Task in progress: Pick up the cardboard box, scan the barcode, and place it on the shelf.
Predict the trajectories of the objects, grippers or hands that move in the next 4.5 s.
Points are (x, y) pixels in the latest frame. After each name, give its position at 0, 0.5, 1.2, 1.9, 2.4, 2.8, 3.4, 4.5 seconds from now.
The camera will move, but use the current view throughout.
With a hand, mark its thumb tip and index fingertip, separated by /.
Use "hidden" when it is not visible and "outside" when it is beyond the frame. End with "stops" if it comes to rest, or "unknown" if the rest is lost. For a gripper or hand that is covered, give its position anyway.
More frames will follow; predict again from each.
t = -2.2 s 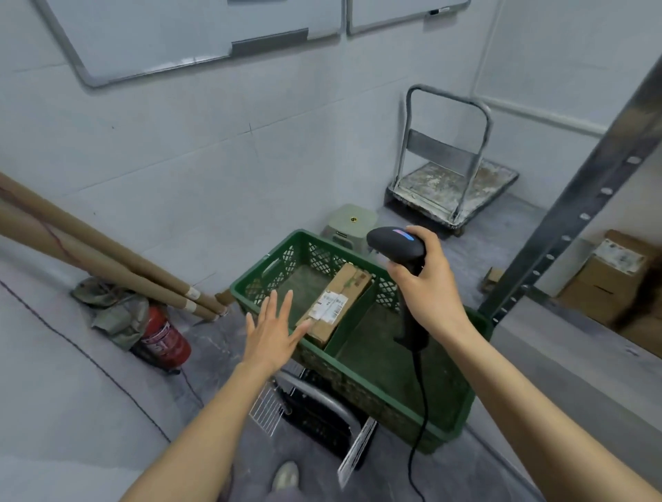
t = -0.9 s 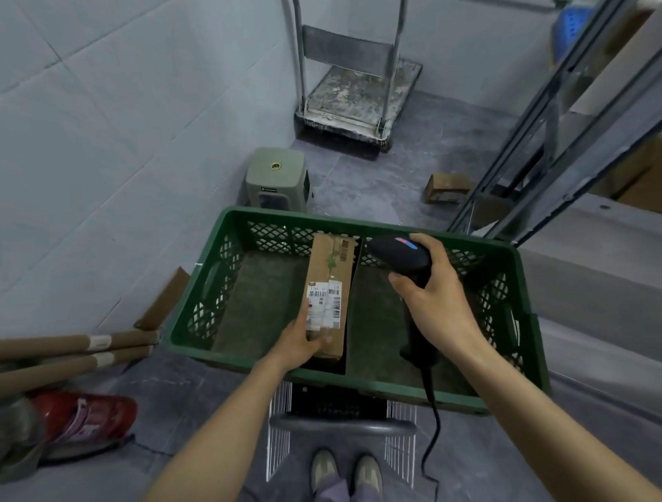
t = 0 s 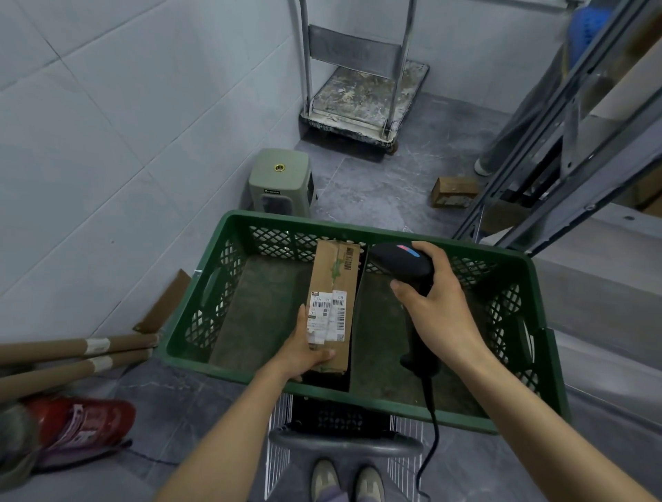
long cardboard box with white label and green mark: (333, 304) (334, 304) (333, 304) (330, 303) (331, 303) (316, 300) (312, 302) (311, 295)
black corded barcode scanner: (414, 296) (414, 297) (414, 300) (405, 290) (410, 293) (391, 297) (381, 296) (382, 294)
left hand: (333, 350)/(298, 301) (333, 349)/(311, 302) (332, 346)/(307, 299) (321, 339)/(305, 297) (319, 338)/(305, 298) (304, 335)/(289, 298) (315, 337)/(275, 304) (300, 327)/(268, 297)
right hand: (394, 281)/(407, 242) (395, 284)/(408, 247) (397, 287)/(410, 249) (387, 276)/(399, 239) (392, 281)/(405, 244) (373, 284)/(385, 249) (365, 286)/(376, 251) (364, 282)/(377, 242)

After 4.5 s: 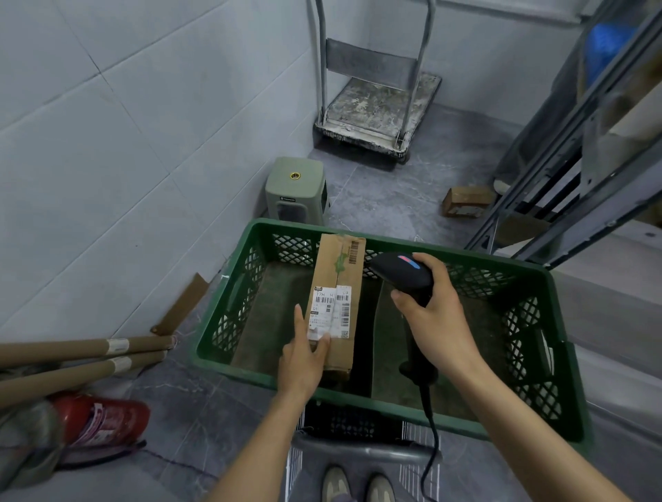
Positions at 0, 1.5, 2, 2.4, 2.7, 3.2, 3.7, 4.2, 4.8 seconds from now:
long cardboard box with white label and green mark: (335, 302) (334, 309) (334, 308) (333, 308) (333, 308) (325, 300) (352, 275) (566, 316) outside
black corded barcode scanner: (413, 304) (363, 298) (358, 299) (356, 298) (355, 298) (350, 290) (391, 271) outside outside
left hand: (326, 334)/(294, 303) (337, 340)/(314, 319) (336, 341)/(321, 321) (337, 339)/(319, 318) (337, 339)/(322, 318) (329, 329)/(313, 309) (357, 315)/(329, 283) (581, 388)/(526, 324) outside
right hand: (395, 292)/(409, 254) (352, 295)/(363, 267) (346, 296)/(356, 276) (345, 299)/(357, 272) (346, 301)/(358, 268) (340, 291)/(351, 257) (378, 268)/(392, 224) (654, 321)/outside unknown

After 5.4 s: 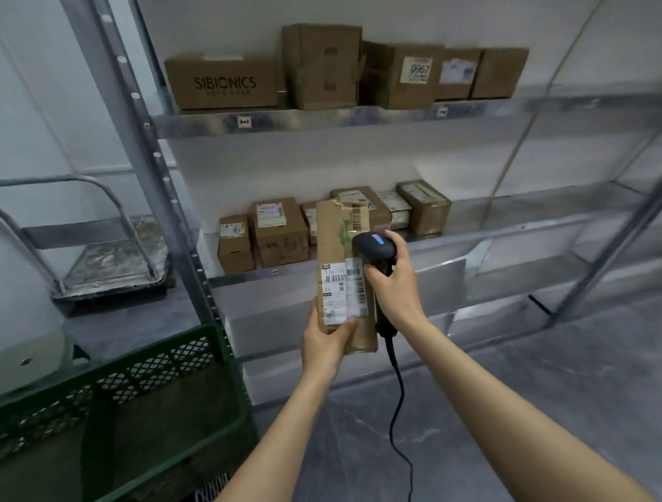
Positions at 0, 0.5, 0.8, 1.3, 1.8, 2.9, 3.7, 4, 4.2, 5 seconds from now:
long cardboard box with white label and green mark: (344, 276) (396, 259) (435, 253) (457, 238) (446, 220) (458, 211) (467, 207) (486, 205) (500, 207) (488, 208)
black corded barcode scanner: (380, 272) (444, 257) (500, 250) (533, 235) (535, 222) (564, 229) (569, 223) (596, 223) (607, 223) (590, 198)
left hand: (355, 317)/(333, 292) (409, 294)/(394, 274) (458, 286)/(440, 265) (483, 271)/(469, 250) (471, 248)/(452, 230) (495, 238)/(470, 222) (496, 234)/(475, 218) (514, 230)/(483, 216) (526, 230)/(500, 215) (517, 213)/(493, 211)
right hand: (370, 268)/(379, 233) (433, 251)/(447, 221) (489, 246)/(498, 212) (520, 234)/(528, 199) (520, 220)/(528, 187) (550, 227)/(552, 195) (551, 220)/(560, 188) (577, 218)/(591, 187) (590, 219)/(604, 189) (578, 197)/(581, 173)

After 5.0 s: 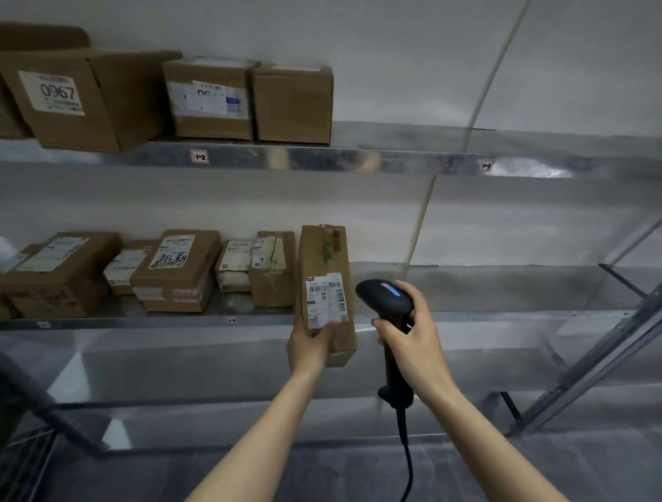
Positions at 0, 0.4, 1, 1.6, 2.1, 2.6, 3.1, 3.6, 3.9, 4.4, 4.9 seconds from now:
long cardboard box with white label and green mark: (327, 293) (321, 293) (318, 281) stops
black corded barcode scanner: (392, 331) (376, 308) (369, 295) (372, 293) (375, 300) (371, 309) (347, 355) (300, 396) (280, 392) (281, 380) (282, 367)
left hand: (332, 316)/(312, 304) (324, 305)/(307, 297) (318, 283)/(309, 279) (320, 272)/(296, 269) (330, 292)/(298, 267) (326, 295)/(297, 268) (261, 347)/(233, 317) (188, 391)/(157, 367) (179, 388)/(155, 363) (206, 383)/(188, 365) (221, 378)/(205, 362)
right hand: (377, 323)/(387, 285) (362, 301)/(373, 266) (355, 289)/(366, 258) (358, 285)/(368, 253) (361, 291)/(371, 260) (358, 299)/(370, 267) (334, 346)/(339, 310) (290, 388)/(294, 352) (272, 385)/(282, 354) (276, 376)/(283, 354) (278, 363)/(284, 345)

